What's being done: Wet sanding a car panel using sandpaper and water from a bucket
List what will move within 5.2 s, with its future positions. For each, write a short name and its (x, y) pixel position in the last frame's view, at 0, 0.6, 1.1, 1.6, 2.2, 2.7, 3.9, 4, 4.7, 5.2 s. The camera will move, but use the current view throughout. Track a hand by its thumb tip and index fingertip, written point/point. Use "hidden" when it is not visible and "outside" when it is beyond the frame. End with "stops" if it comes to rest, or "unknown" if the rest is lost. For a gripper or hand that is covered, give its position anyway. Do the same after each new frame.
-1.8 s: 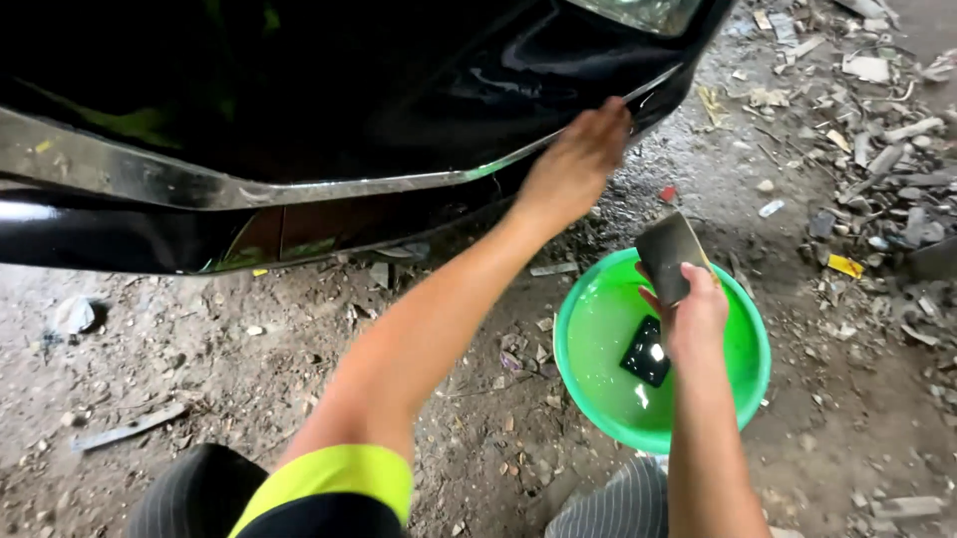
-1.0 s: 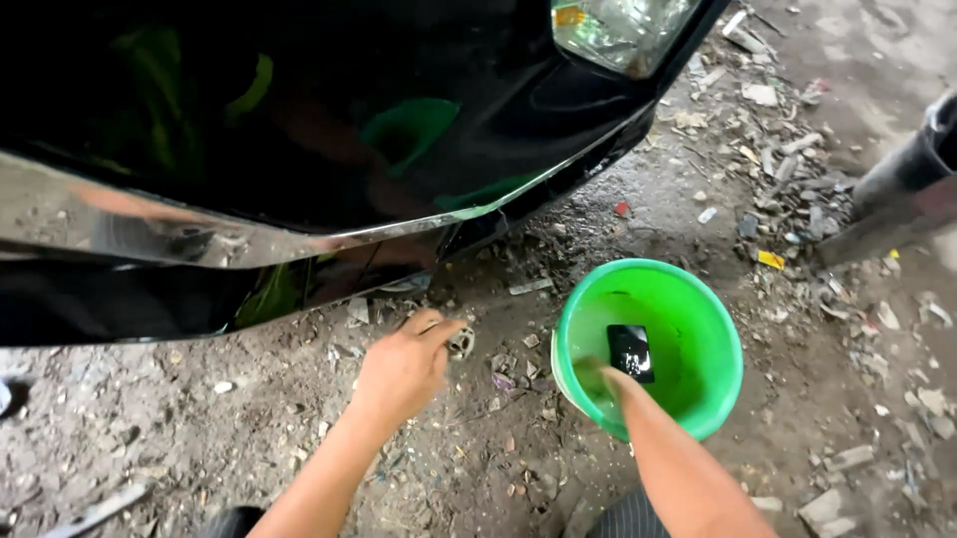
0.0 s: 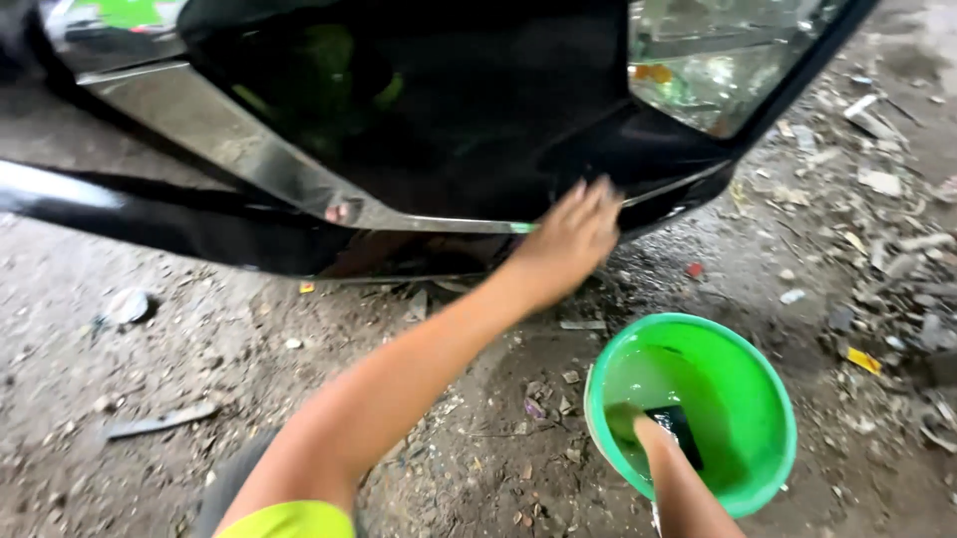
grey sandpaper sheet with tan backing: (621, 421) (620, 407) (620, 414) (610, 399) (624, 388) (639, 384) (597, 402) (594, 409) (588, 425) (543, 441)
small beige rag: (592, 214) (476, 384) (469, 396) hidden hidden hidden (577, 379) (581, 379) (568, 365) (573, 354)
left hand: (611, 240)/(620, 213) (454, 387)/(483, 387) (450, 397)/(482, 389) (485, 407)/(495, 406) (527, 421)/(502, 429) (506, 446)/(494, 459) (588, 388)/(572, 376) (591, 384)/(574, 368) (594, 346)/(581, 345) (601, 349)/(581, 341)
right hand: (591, 392)/(589, 402) (597, 421)/(594, 429) (615, 402)/(613, 407) (623, 386)/(616, 383) (639, 370)/(631, 366) (653, 376)/(641, 372) (603, 407)/(594, 408) (601, 413)/(595, 413) (583, 424)/(579, 422) (532, 436)/(532, 444)

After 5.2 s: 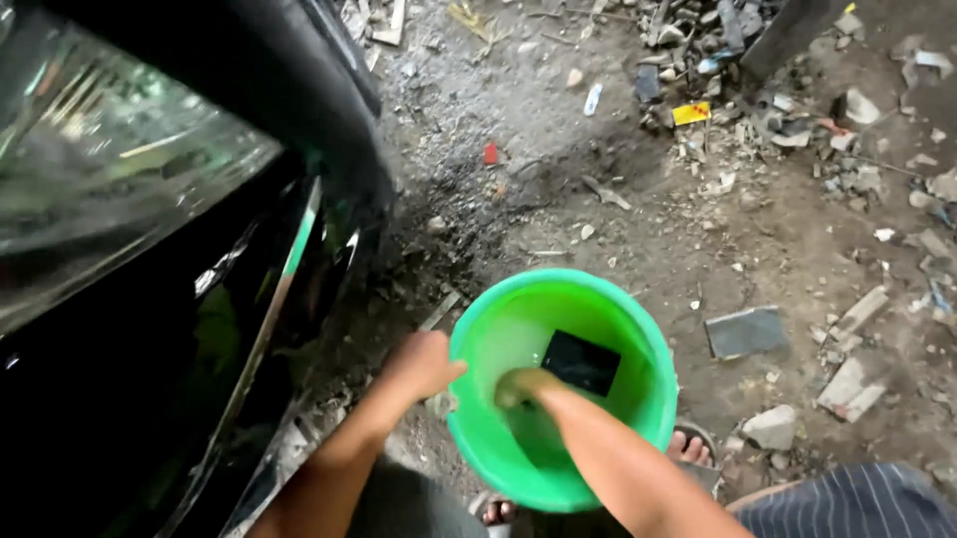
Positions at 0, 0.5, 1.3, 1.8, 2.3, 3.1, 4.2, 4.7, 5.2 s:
grey sandpaper sheet with tan backing: (516, 398) (491, 353) (411, 211) (392, 181) (402, 188) (400, 198) (409, 193) (429, 181) (400, 176)
small beige rag: (441, 399) (394, 396) (268, 386) (276, 400) (284, 407) (284, 391) (275, 403) stops
left hand: (460, 370)/(442, 369) (468, 351)/(437, 352) (291, 357)/(292, 349) (299, 383)/(300, 366) (305, 388)/(301, 368) (302, 370)/(303, 352) (296, 379)/(298, 366) (294, 388)/(294, 371) (295, 381)/(294, 371)
right hand: (502, 407)/(511, 405) (484, 388)/(494, 387) (400, 207)/(401, 168) (392, 161)/(385, 154) (405, 174)/(396, 174) (406, 202)/(403, 182) (416, 186)/(398, 191) (461, 169)/(442, 168) (415, 185)/(416, 171)

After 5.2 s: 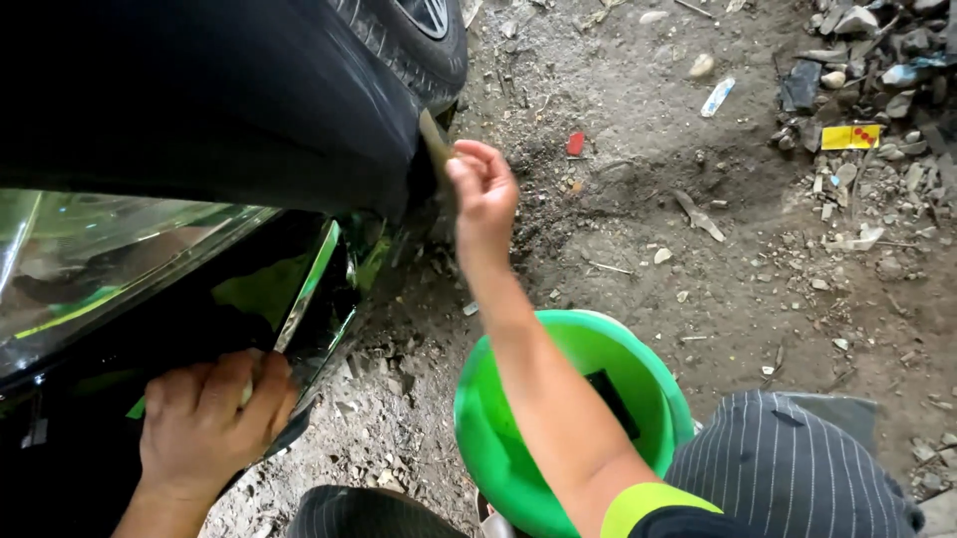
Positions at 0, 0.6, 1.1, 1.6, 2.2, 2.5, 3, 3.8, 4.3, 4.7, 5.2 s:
grey sandpaper sheet with tan backing: (437, 149) (408, 163) (439, 125) (443, 138) (451, 186) (418, 185) (438, 142) (429, 128) (458, 195) (525, 200) (507, 303)
small beige rag: (245, 392) (248, 384) (247, 385) (250, 383) (249, 377) (243, 383) (252, 385) (251, 382) (246, 372) (470, 385) (509, 353)
left hand: (274, 364)/(271, 357) (275, 361)/(275, 351) (272, 358)/(273, 346) (276, 350)/(276, 343) (274, 356)/(269, 346) (272, 358)/(269, 351) (279, 360)/(277, 350) (282, 367)/(281, 353) (271, 355)/(269, 341) (465, 354)/(462, 338) (498, 305)/(505, 303)
right hand: (451, 164)/(456, 146) (414, 194)/(419, 134) (430, 137)/(441, 109) (439, 150)/(439, 130) (442, 197)/(445, 177) (412, 206)/(436, 160) (435, 168)/(444, 124) (432, 167)/(432, 121) (516, 193)/(497, 181) (581, 174)/(569, 170) (539, 293)/(523, 297)

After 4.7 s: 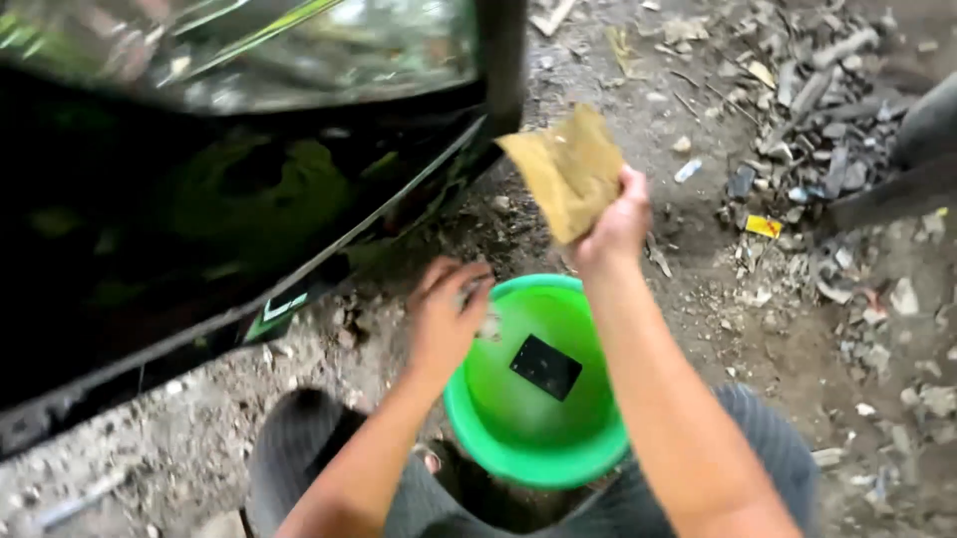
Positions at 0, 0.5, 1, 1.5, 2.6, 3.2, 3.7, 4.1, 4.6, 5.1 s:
grey sandpaper sheet with tan backing: (565, 172) (519, 258) (542, 265) (558, 305) (589, 304) (554, 246) (551, 251) (547, 304) (515, 333) (596, 132)
small beige rag: (483, 317) (506, 305) (506, 313) (512, 334) (541, 363) (548, 349) (540, 340) (476, 336) (472, 314) (476, 313)
left hand: (485, 289)/(486, 274) (514, 257)/(511, 262) (519, 250)/(519, 257) (536, 273)/(540, 289) (579, 333)/(555, 347) (569, 291)/(561, 307) (566, 289)/(548, 322) (521, 322)/(514, 309) (487, 264)/(473, 268) (478, 268)/(473, 272)
right hand: (624, 161)/(607, 158) (555, 254)/(535, 257) (546, 276)/(542, 264) (575, 273)/(581, 284) (600, 249)/(599, 272) (576, 274)/(575, 265) (566, 280)/(584, 278) (584, 313)/(557, 263) (515, 326)/(513, 327) (589, 166)/(585, 128)

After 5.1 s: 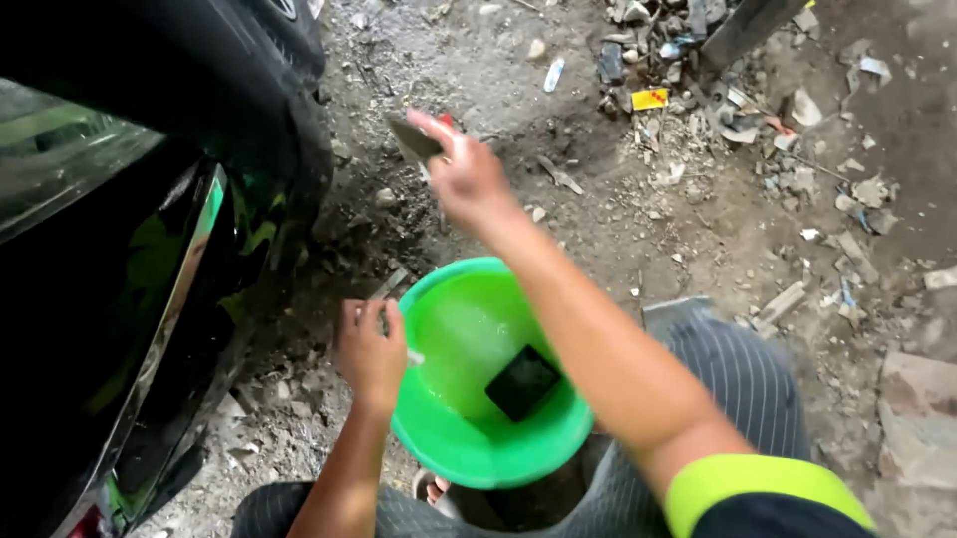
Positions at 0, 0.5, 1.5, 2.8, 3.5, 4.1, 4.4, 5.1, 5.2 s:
grey sandpaper sheet with tan backing: (417, 140) (299, 94) (298, 119) (321, 143) (286, 121) (303, 111) (305, 115) (319, 179) (328, 148)
left hand: (390, 310)/(388, 316) (399, 320)/(390, 311) (392, 330)/(380, 313) (397, 337)/(389, 336) (391, 327)/(385, 320) (392, 317)/(386, 313) stops
right hand: (428, 177)/(407, 141) (299, 128)/(304, 90) (300, 139)/(303, 119) (333, 130)/(322, 124) (286, 151)/(283, 100) (302, 111)/(302, 93) (307, 108)/(309, 90) (322, 149)/(344, 141) (335, 134)/(329, 138)

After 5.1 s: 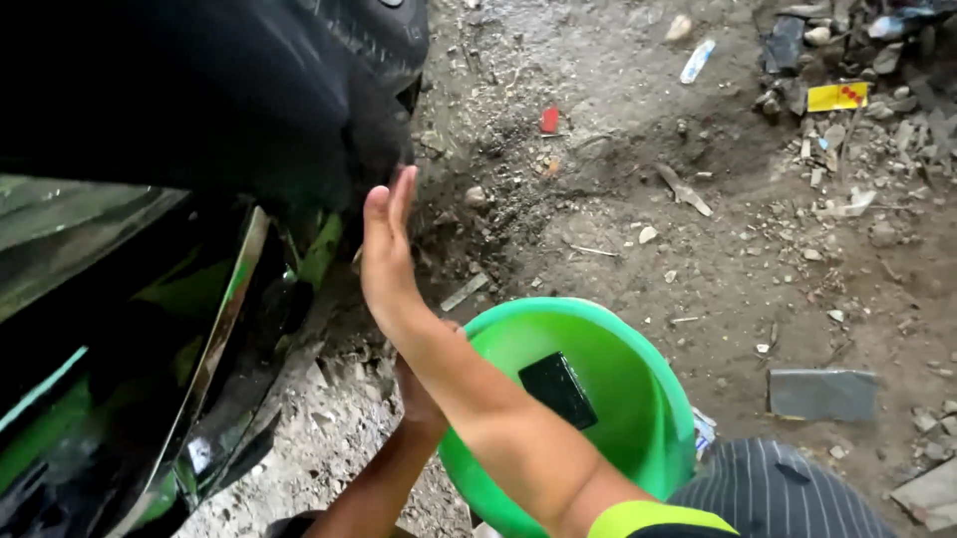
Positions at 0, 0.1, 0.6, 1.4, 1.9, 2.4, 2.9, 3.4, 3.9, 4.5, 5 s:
grey sandpaper sheet with tan backing: (392, 202) (407, 164) (391, 205) (436, 178) (393, 180) (402, 160) (362, 161) (391, 150) (252, 24) (245, 5) (244, 15)
left hand: (465, 341)/(459, 337) (463, 345)/(458, 341) (464, 351)/(458, 350) (455, 343)/(451, 342) (450, 348)/(444, 337) (449, 345)/(444, 340) (450, 345)/(442, 341) (447, 349)/(442, 338) (456, 350)/(451, 336) stops
right hand: (393, 174)/(425, 155) (412, 152)/(411, 148) (374, 190)/(407, 167) (462, 161)/(458, 133) (365, 206)/(386, 149) (419, 185)/(423, 130) (331, 205)/(348, 134) (365, 184)/(398, 118) (258, 92)/(231, 1) (255, 71)/outside (263, 86)/outside

